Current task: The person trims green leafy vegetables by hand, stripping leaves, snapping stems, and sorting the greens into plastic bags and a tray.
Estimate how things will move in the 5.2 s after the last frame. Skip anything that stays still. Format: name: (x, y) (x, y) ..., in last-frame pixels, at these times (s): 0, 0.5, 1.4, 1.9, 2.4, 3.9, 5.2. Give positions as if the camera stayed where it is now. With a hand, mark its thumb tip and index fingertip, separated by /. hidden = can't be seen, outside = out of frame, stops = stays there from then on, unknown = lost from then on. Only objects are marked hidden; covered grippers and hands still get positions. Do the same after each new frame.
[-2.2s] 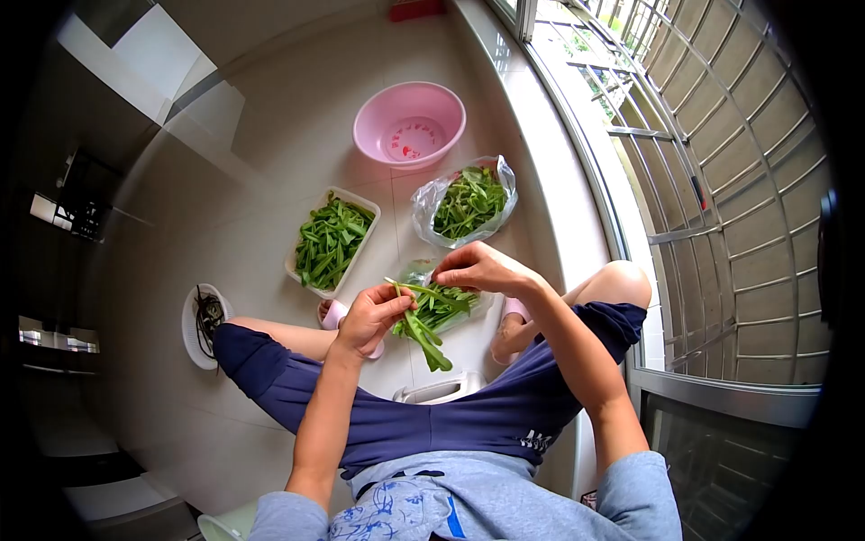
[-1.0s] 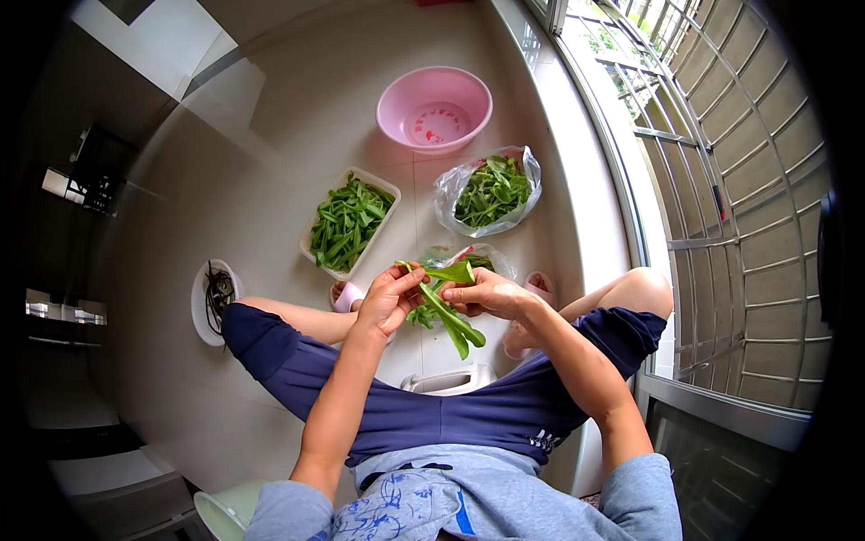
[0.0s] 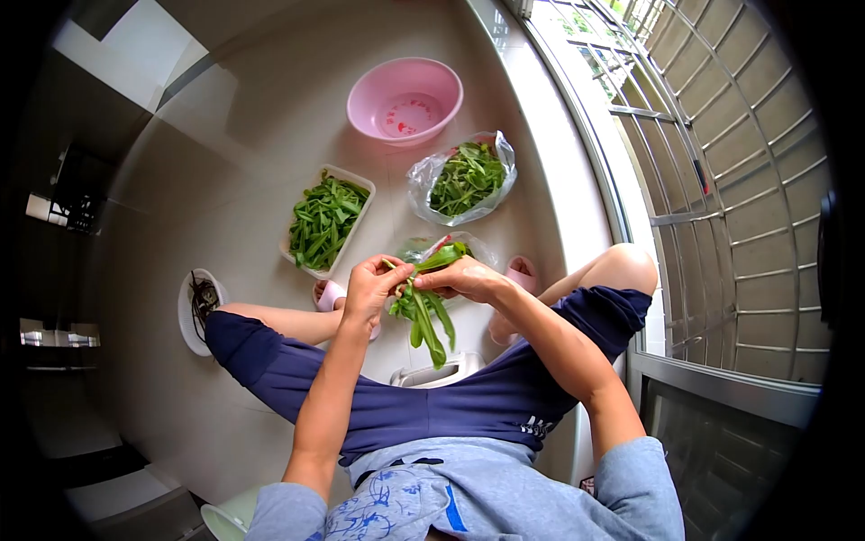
leafy green stalk: (424, 292) (427, 284) (416, 281) (396, 275) (393, 275) (429, 267) (436, 229)
left hand: (409, 266)/(406, 266) (408, 264)/(406, 262) (398, 255)/(395, 255) (373, 244)/(370, 249) (367, 248)/(364, 254) (407, 249)/(404, 248) (274, 192)/(283, 194)
right hand: (418, 280)/(425, 284) (422, 270)/(416, 274) (434, 256)/(434, 266) (425, 306)/(436, 310) (426, 284)/(428, 280) (422, 265)/(417, 269) (436, 191)/(427, 194)

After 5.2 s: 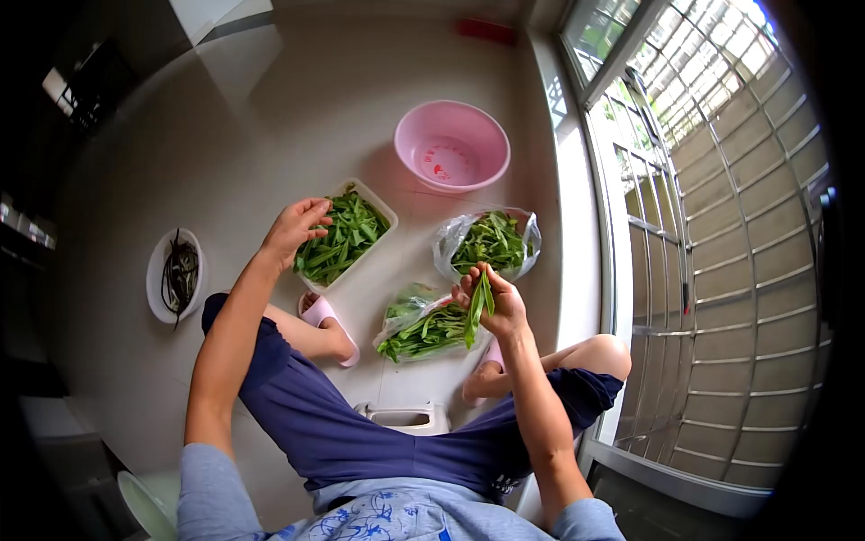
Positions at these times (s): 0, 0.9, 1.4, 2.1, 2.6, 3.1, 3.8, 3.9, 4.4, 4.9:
large leafy green stalk: hidden hidden hidden hidden hidden (449, 341) (443, 330) (444, 331) (428, 340) (436, 340)
left hand: (327, 203)/(333, 207) (231, 171)/(244, 171) (289, 173)/(299, 179) (336, 192)/(329, 188) (357, 204)/(350, 193) (433, 359)/(437, 331) (434, 327)/(434, 318) (434, 324)/(436, 318) (404, 309)/(414, 308) (418, 316)/(428, 313)
right hand: (489, 265)/(482, 266) (375, 206)/(374, 210) (467, 328)/(460, 323) (450, 317)/(448, 311) (453, 317)/(455, 315) (462, 318)/(460, 323) (467, 318)/(457, 310) (465, 320)/(457, 311) (514, 265)/(512, 260) (471, 275)/(473, 258)

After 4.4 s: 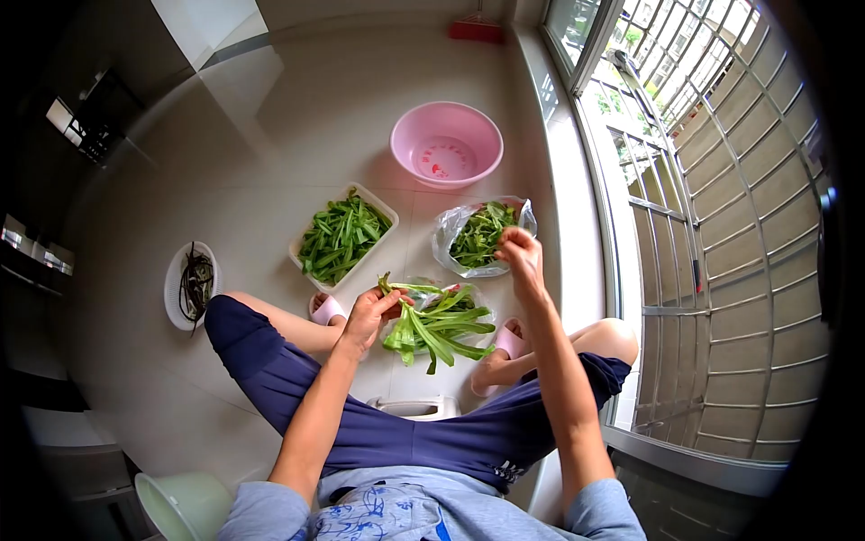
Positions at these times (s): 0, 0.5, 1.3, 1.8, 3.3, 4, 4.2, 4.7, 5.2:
large leafy green stalk: (422, 322) (427, 319) (423, 329) (432, 325) (390, 305) (422, 308) (423, 308) stops
left hand: (396, 293)/(406, 292) (408, 297)/(418, 294) (401, 288)/(411, 284) (415, 287)/(422, 283) (366, 285)/(372, 285) (398, 285)/(400, 289) (406, 285)/(408, 286) (412, 290)/(417, 292) (406, 287)/(427, 291)
right hand: (501, 245)/(499, 241) (456, 254)/(457, 239) (448, 292)/(443, 302) (448, 280)/(445, 286) (408, 194)/(406, 196) (469, 249)/(463, 234) (448, 316)/(419, 289) (443, 319)/(423, 312) (434, 300)/(436, 294)

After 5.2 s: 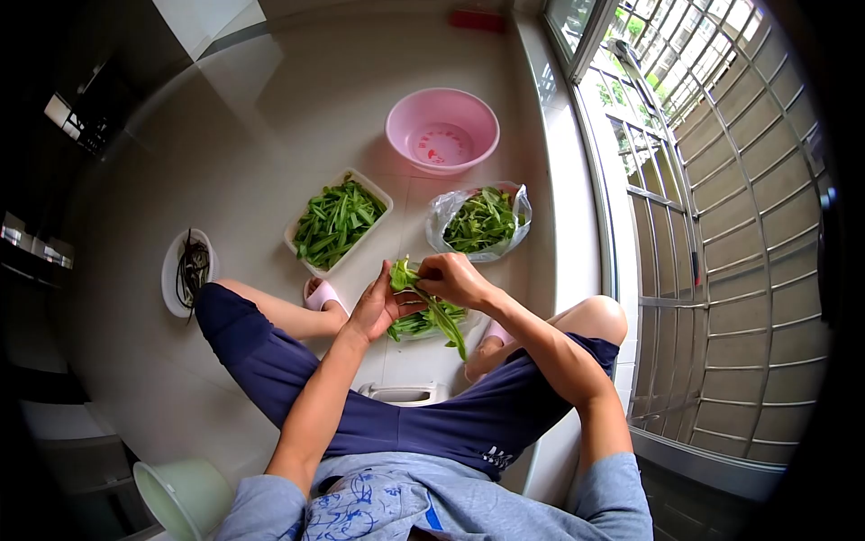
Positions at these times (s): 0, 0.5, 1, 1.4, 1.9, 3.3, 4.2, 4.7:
large leafy green stalk: (419, 291) (408, 294) (407, 297) (404, 292) (401, 292) (384, 287) (366, 299) (355, 286)
small bunch of green leaves: hidden hidden hidden (473, 274) (453, 307) (468, 246) (404, 242) hidden
left hand: (395, 270)/(416, 274) (394, 273)/(401, 274) (393, 271)/(399, 273) (387, 270)/(390, 269) (384, 268)/(390, 269) (372, 269)/(375, 267) (356, 285)/(360, 286) (348, 275)/(354, 279)
right hand: (424, 283)/(425, 277) (446, 254)/(440, 248) (429, 292)/(426, 290) (449, 246)/(445, 254) (432, 294)/(425, 286) (473, 217)/(467, 225) (409, 215)/(404, 217) (326, 178)/(333, 188)

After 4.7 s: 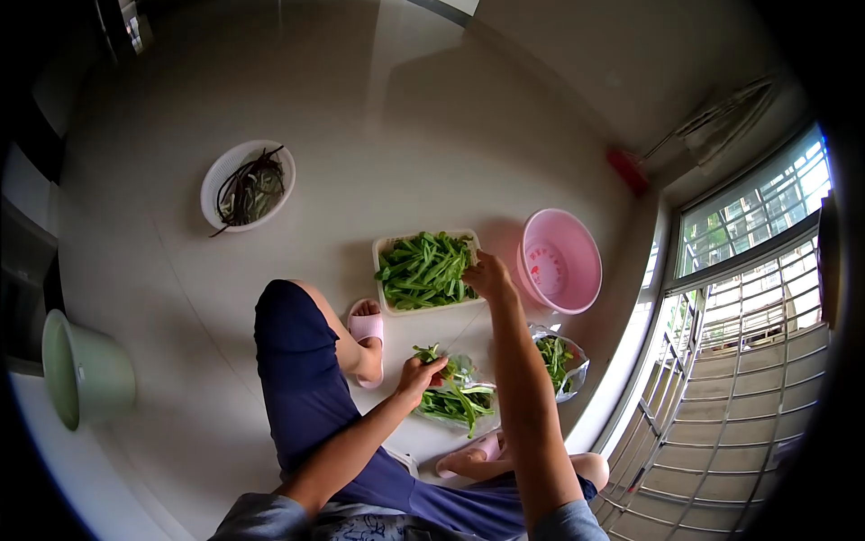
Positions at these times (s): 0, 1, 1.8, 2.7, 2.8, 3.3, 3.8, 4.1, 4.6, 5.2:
large leafy green stalk: (443, 371) (482, 409) (476, 406) (484, 410) (487, 408) (478, 411) (489, 418) (483, 410) (472, 393) (474, 393)
handful of green leaves: hidden hidden (538, 429) (530, 434) (529, 434) (524, 437) (525, 454) (511, 447) (541, 429) (544, 442)
left hand: (445, 359)/(444, 363) (481, 383)/(480, 385) (480, 383)/(479, 384) (486, 390)/(485, 388) (486, 392)/(486, 388) (483, 386)/(486, 385) (484, 385)/(489, 383) (483, 381)/(486, 379) (471, 371)/(473, 370) (475, 370)/(476, 369)
right hand: (478, 250)/(472, 259) (498, 433)/(496, 425) (556, 406)/(547, 402) (498, 426)/(497, 421) (504, 423)/(501, 420) (526, 423)/(514, 428) (507, 457)/(497, 458) (502, 433)/(495, 435) (554, 406)/(548, 405) (560, 413)/(554, 418)

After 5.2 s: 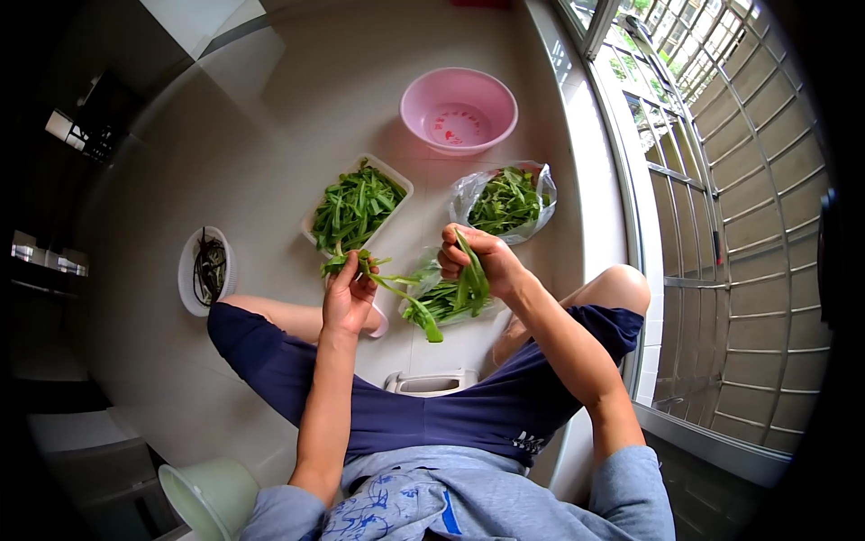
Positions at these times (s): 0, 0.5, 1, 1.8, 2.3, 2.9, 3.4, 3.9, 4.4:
large leafy green stalk: (373, 275) (369, 278) (401, 274) (465, 215) hidden hidden hidden hidden hidden
handful of green leaves: (470, 275) (444, 322) (453, 321) (520, 268) (541, 246) (520, 245) (410, 251) (400, 245) (407, 235)
left hand: (350, 255)/(356, 254) (341, 263)/(345, 251) (368, 257)/(375, 251) (455, 205)/(457, 206) (495, 213)/(498, 227) (372, 207)/(381, 210) (373, 241)/(390, 265) (378, 251)/(397, 245) (380, 244)/(387, 243)
right hand: (460, 232)/(456, 243) (417, 287)/(412, 302) (426, 297)/(432, 297) (517, 249)/(511, 247) (546, 225)/(546, 224) (532, 237)/(527, 235) (431, 248)/(434, 261) (404, 245)/(408, 254) (411, 220)/(412, 217)

